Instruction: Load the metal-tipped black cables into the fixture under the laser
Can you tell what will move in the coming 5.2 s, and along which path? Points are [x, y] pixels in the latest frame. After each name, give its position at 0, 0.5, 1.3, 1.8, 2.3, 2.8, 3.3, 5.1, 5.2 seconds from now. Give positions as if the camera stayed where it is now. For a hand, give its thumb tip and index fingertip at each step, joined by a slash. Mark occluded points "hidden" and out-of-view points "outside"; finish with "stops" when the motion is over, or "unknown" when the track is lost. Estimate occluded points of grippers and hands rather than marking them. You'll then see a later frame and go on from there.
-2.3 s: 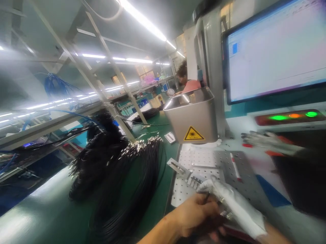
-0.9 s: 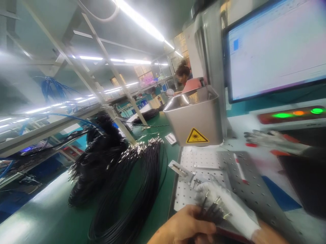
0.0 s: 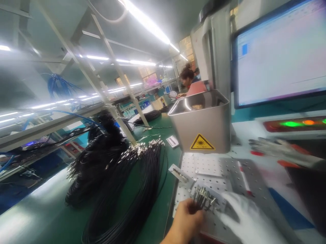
left hand: [209, 214]/[200, 214] [203, 214]/[200, 218] [206, 218]/[205, 218] [206, 219]/[208, 218] [202, 205]/[198, 210] [200, 209]/[197, 213] [203, 211]/[200, 213] stops
right hand: [228, 203]/[223, 193] [223, 216]/[224, 209] [224, 217]/[218, 209] [223, 215]/[219, 210] [222, 213]/[216, 207] [222, 214]/[215, 207] [225, 217]/[214, 207] [224, 215]/[216, 206] [224, 214]/[214, 203]

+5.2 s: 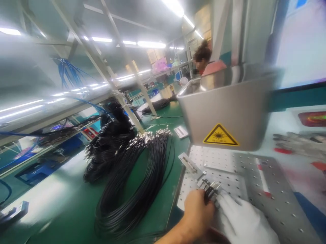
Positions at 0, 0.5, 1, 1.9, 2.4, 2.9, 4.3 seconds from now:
left hand: [208, 205]/[206, 206] [201, 192]/[200, 197] [201, 194]/[198, 200] [205, 199]/[206, 203] [199, 195]/[196, 199] [201, 199]/[197, 198] [202, 197]/[199, 195]
right hand: [232, 211]/[222, 198] [233, 213]/[219, 199] [233, 214]/[219, 197] [229, 212]/[212, 193] [229, 208]/[219, 189] [225, 201]/[222, 189] [229, 187]/[212, 180]

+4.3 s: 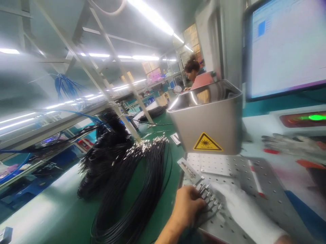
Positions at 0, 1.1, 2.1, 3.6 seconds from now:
left hand: [202, 205]/[199, 203] [195, 197]/[196, 197] [199, 200]/[201, 199] [195, 196]/[194, 199]
right hand: [227, 192]/[211, 186] [221, 191]/[213, 186] [211, 186]/[211, 190] [212, 190]/[207, 188]

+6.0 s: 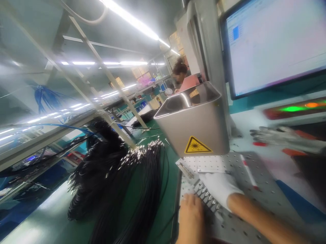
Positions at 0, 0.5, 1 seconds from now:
left hand: [195, 209]/[200, 208] [202, 214]/[202, 209] [201, 208]/[206, 205]

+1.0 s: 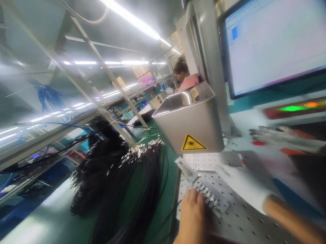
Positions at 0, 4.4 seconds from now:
small bunch of metal-tipped black cables: [207, 199] [198, 198]
left hand: [199, 206]/[203, 203] [188, 194]/[191, 198]
right hand: [224, 173]/[220, 175] [213, 202]/[204, 190]

